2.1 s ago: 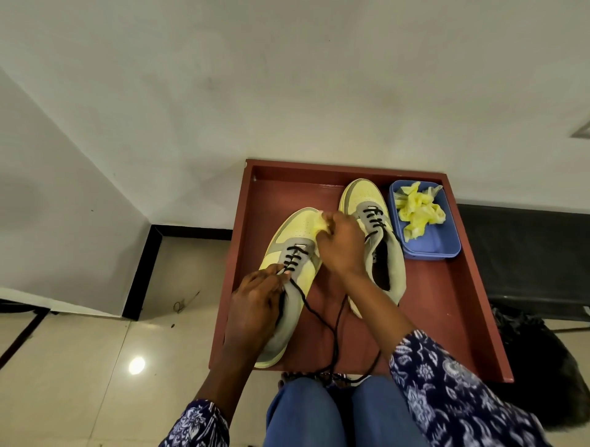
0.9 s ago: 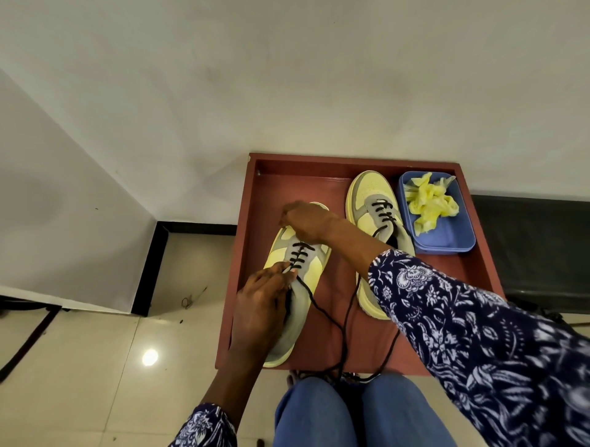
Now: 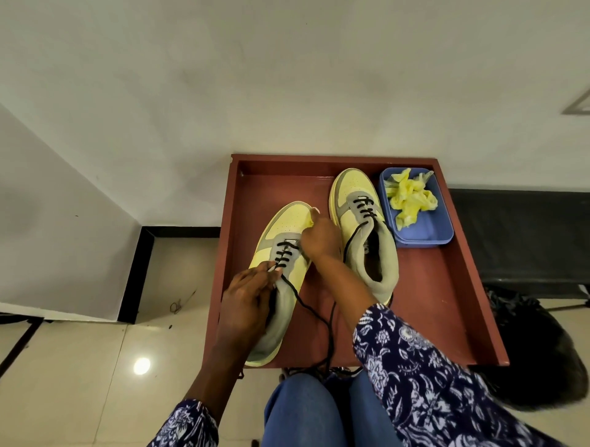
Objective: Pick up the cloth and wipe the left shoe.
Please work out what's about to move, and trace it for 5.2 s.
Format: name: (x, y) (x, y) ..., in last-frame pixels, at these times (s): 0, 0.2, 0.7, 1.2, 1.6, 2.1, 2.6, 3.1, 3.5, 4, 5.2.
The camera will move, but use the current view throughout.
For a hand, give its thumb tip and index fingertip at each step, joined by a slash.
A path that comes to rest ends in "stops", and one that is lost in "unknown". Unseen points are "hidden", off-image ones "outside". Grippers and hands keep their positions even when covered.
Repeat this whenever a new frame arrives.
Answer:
yellow and grey sneaker with black laces: (280, 272) (280, 272) (279, 271) (279, 268) (278, 268) (275, 267) (276, 266) (273, 259) (272, 256) (273, 255) (275, 262)
small crumpled yellow cloth: (310, 220) (313, 234) (302, 279) (312, 250) (306, 256) (297, 304) (302, 245) (300, 294) (300, 299) (293, 271) (356, 266)
left hand: (266, 283)/(277, 269) (267, 282)/(278, 269) (264, 284)/(274, 269) (264, 284)/(274, 269) (263, 280)/(273, 266) (260, 280)/(268, 268) (262, 278)/(271, 263) (264, 266)/(272, 252) (267, 263)/(271, 249) (267, 262)/(270, 250) (262, 254)/(263, 258)
right hand: (314, 232)/(314, 209) (308, 245)/(316, 223) (301, 289)/(305, 263) (312, 255)/(309, 240) (307, 267)/(307, 242) (295, 312)/(284, 294) (304, 250)/(302, 245) (299, 306)/(300, 306) (298, 305)/(293, 295) (301, 280)/(295, 264) (359, 266)/(355, 251)

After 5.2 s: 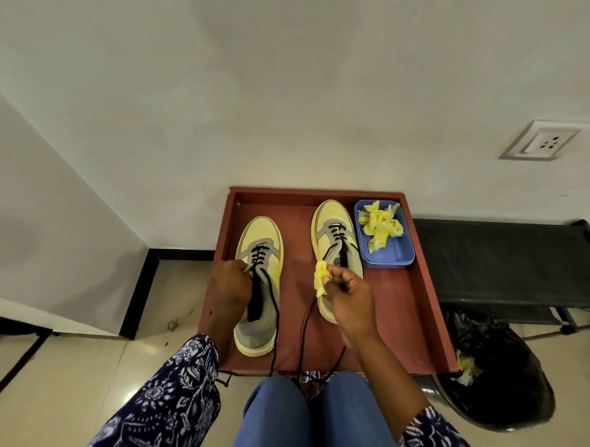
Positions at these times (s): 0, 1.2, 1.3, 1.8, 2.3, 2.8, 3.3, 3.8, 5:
yellow and grey sneaker with black laces: (258, 275) (256, 259) (265, 263) (268, 273) stops
small crumpled yellow cloth: (322, 277) (341, 288) (330, 297) (293, 325) (305, 319) (288, 301) (276, 325) (269, 326) (288, 268)
left hand: (248, 268)/(249, 271) (222, 259)/(241, 249) (232, 257)/(249, 251) (249, 265)/(261, 259) (273, 278)/(253, 257) (275, 291)/(254, 277) stops
right hand: (324, 278)/(321, 265) (343, 291)/(341, 276) (333, 297)/(332, 282) (292, 334)/(290, 314) (296, 332)/(300, 307) (295, 308)/(291, 294) (272, 337)/(270, 344) (253, 376)/(255, 363) (295, 272)/(288, 262)

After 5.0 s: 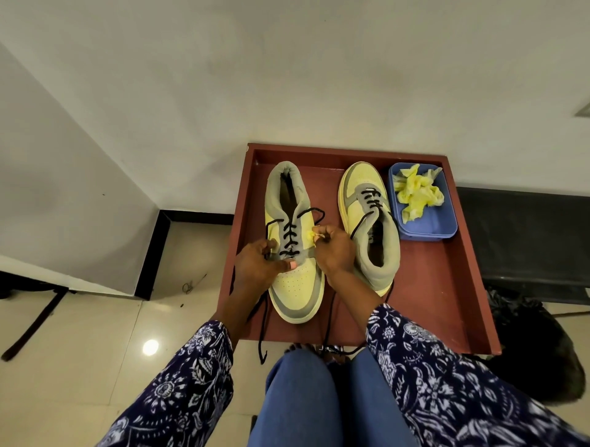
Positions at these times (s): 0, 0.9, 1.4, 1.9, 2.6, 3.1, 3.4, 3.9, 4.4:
yellow and grey sneaker with black laces: (292, 241) (292, 242) (292, 242) (292, 242) (291, 242) (294, 242) (293, 243) (292, 243) (282, 249)
small crumpled yellow cloth: (314, 237) (316, 265) (315, 227) (316, 280) (306, 246) (304, 249) (303, 225) (314, 261) (304, 276)
left hand: (298, 263)/(274, 244) (296, 262)/(275, 243) (295, 261)/(276, 243) (295, 261)/(274, 242) (295, 261)/(273, 241) (293, 263)/(274, 242) (293, 263)/(274, 242) (292, 261)/(273, 243) (283, 257)/(265, 240)
right hand: (322, 241)/(314, 231) (322, 277)/(319, 257) (321, 239)/(317, 227) (319, 288)/(317, 273) (310, 264)/(300, 249) (313, 254)/(305, 241) (311, 238)/(304, 222) (322, 268)/(313, 253) (306, 281)/(305, 270)

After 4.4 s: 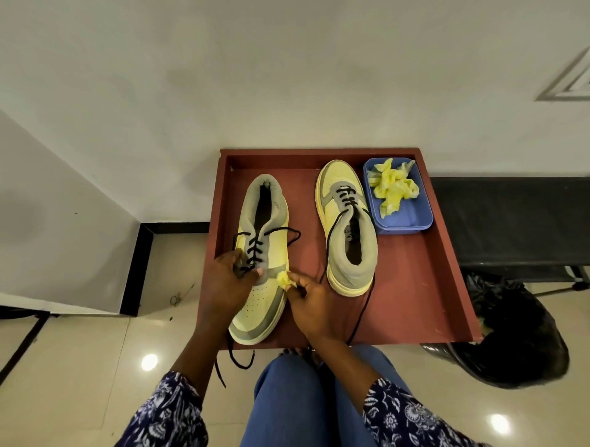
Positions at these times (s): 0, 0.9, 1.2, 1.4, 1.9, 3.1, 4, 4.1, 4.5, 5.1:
small crumpled yellow cloth: (285, 280) (290, 235) (287, 263) (283, 277) (291, 208) (284, 213) (277, 215) (269, 227) (281, 219) (281, 224)
left hand: (260, 264)/(242, 247) (258, 261)/(241, 244) (257, 260)/(240, 243) (252, 264)/(237, 246) (242, 270)/(232, 253) stops
right hand: (287, 285)/(285, 273) (294, 241)/(288, 236) (293, 274)/(286, 271) (295, 281)/(289, 275) (300, 212)/(293, 198) (287, 215)/(287, 205) (286, 224)/(282, 212) (277, 237)/(272, 221) (286, 227)/(283, 214) (287, 235)/(281, 223)

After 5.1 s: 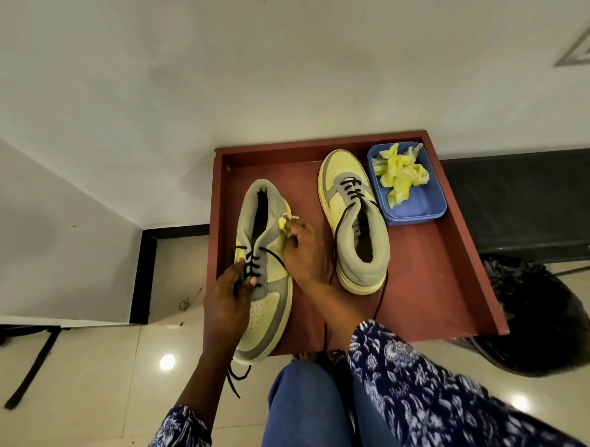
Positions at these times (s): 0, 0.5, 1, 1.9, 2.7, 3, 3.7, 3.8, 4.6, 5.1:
small crumpled yellow cloth: (285, 223) (294, 241) (296, 194) (295, 198) (301, 225) (298, 253) (297, 218) (293, 231) (296, 207) (292, 246)
right hand: (292, 235)/(285, 222) (291, 241)/(295, 234) (298, 199)/(301, 186) (300, 204)/(299, 192) (304, 239)/(294, 227) (299, 265)/(291, 249) (301, 225)/(292, 209) (301, 236)/(291, 221) (297, 217)/(287, 210) (293, 255)/(289, 239)

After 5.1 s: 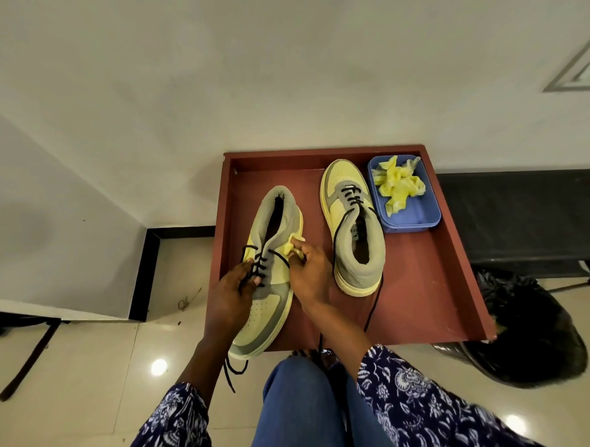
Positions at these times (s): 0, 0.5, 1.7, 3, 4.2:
yellow and grey sneaker with black laces: (266, 267) (266, 267) (267, 268) (297, 207) (283, 240)
small crumpled yellow cloth: (293, 246) (299, 221) (299, 258) (389, 216) (329, 279)
left hand: (255, 274)/(252, 256) (255, 274)/(251, 255) (264, 256)/(262, 256) (269, 157)/(283, 151) (296, 226)/(306, 221)
right hand: (293, 255)/(291, 240) (301, 224)/(295, 215) (303, 265)/(294, 252) (383, 221)/(384, 210) (327, 282)/(327, 268)

